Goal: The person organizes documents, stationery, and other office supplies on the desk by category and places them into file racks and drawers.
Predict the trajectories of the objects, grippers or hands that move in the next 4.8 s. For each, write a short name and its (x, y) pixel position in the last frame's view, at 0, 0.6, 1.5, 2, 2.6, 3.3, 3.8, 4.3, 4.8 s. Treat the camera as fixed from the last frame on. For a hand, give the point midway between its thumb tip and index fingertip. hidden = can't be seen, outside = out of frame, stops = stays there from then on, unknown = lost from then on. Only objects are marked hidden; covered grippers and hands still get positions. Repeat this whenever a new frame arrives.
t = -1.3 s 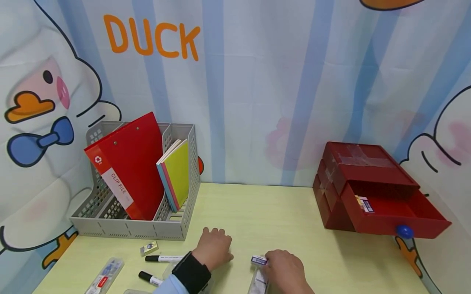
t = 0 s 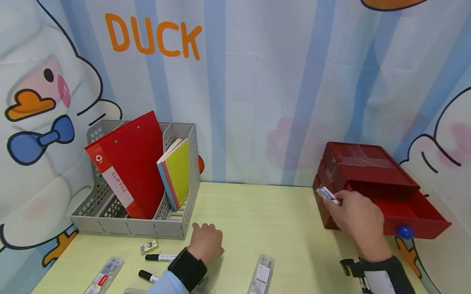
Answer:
blue and white eraser: (327, 195) (372, 192) (372, 202) (371, 204) (373, 205) stops
left hand: (220, 238) (221, 238) (221, 239) (221, 239) (219, 237) (212, 235) (207, 238) (186, 239) (159, 237)
right hand: (322, 200) (369, 198) (372, 202) (372, 200) (336, 189) (289, 226) (276, 249) stops

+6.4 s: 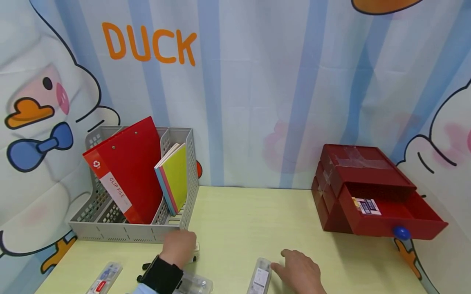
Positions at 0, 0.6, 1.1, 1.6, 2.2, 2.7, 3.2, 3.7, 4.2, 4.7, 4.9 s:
yellow eraser: (197, 247) (238, 256) (253, 267) (255, 268) (262, 265) (274, 256) (296, 241) (314, 223) (343, 201) (377, 197) (381, 200)
left hand: (192, 240) (231, 249) (244, 260) (245, 262) (232, 250) (216, 240) stops
right hand: (273, 253) (263, 252) (254, 258) (253, 262) (261, 260) (272, 253) (292, 239) (309, 222) (338, 202) (371, 201) (378, 203)

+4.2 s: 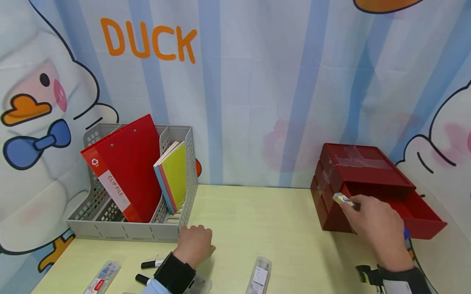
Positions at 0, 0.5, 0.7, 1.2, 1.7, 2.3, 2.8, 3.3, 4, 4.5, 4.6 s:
yellow eraser: (343, 200) (376, 197) (380, 200) (379, 205) (380, 207) (380, 205) (380, 205) (380, 205) hidden hidden hidden
red top drawer with blue knob: (397, 211) (397, 211) (397, 211) (397, 211) (397, 211) (397, 211) (390, 213) (388, 205) (377, 192) (373, 190) (373, 190)
right hand: (338, 201) (371, 201) (377, 203) (379, 204) (380, 203) (381, 214) (387, 234) (387, 222) (369, 201) (365, 196) (365, 196)

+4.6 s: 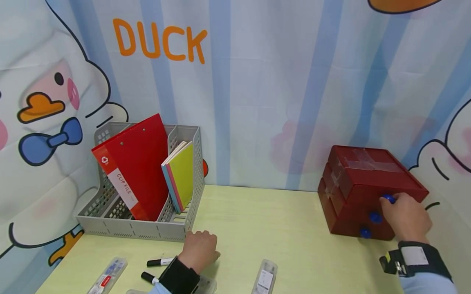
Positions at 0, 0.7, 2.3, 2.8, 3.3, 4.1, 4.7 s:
red middle drawer with blue knob: (372, 217) (372, 217) (387, 231) (390, 237) stops
left hand: (216, 244) (217, 244) (217, 246) (216, 247) (216, 247) (226, 265) (227, 281)
right hand: (376, 202) (376, 199) (384, 249) (389, 261) unknown

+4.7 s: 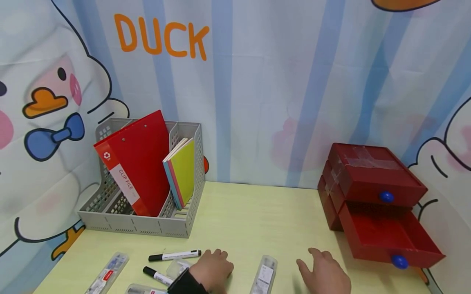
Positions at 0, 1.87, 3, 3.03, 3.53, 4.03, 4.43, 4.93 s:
white marker with black cap: hidden (252, 274) (363, 221) (365, 221) (358, 218) hidden hidden hidden
left hand: (228, 277) (238, 258) (222, 242) (222, 242) (220, 243) (220, 244) (220, 241) (214, 237)
right hand: (298, 249) (259, 276) (351, 230) (353, 230) (351, 224) (350, 226) (349, 225) (346, 218)

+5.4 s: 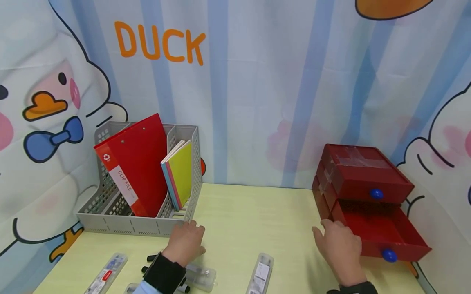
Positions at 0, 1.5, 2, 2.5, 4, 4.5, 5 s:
white marker with black cap: (152, 258) (177, 251) (190, 241) (231, 247) (274, 236) (314, 223) (358, 223)
left hand: (204, 237) (189, 236) (203, 235) (236, 248) (219, 237) (213, 237) (214, 238)
right hand: (311, 223) (282, 250) (280, 250) (260, 251) (282, 248) (316, 235) (355, 239)

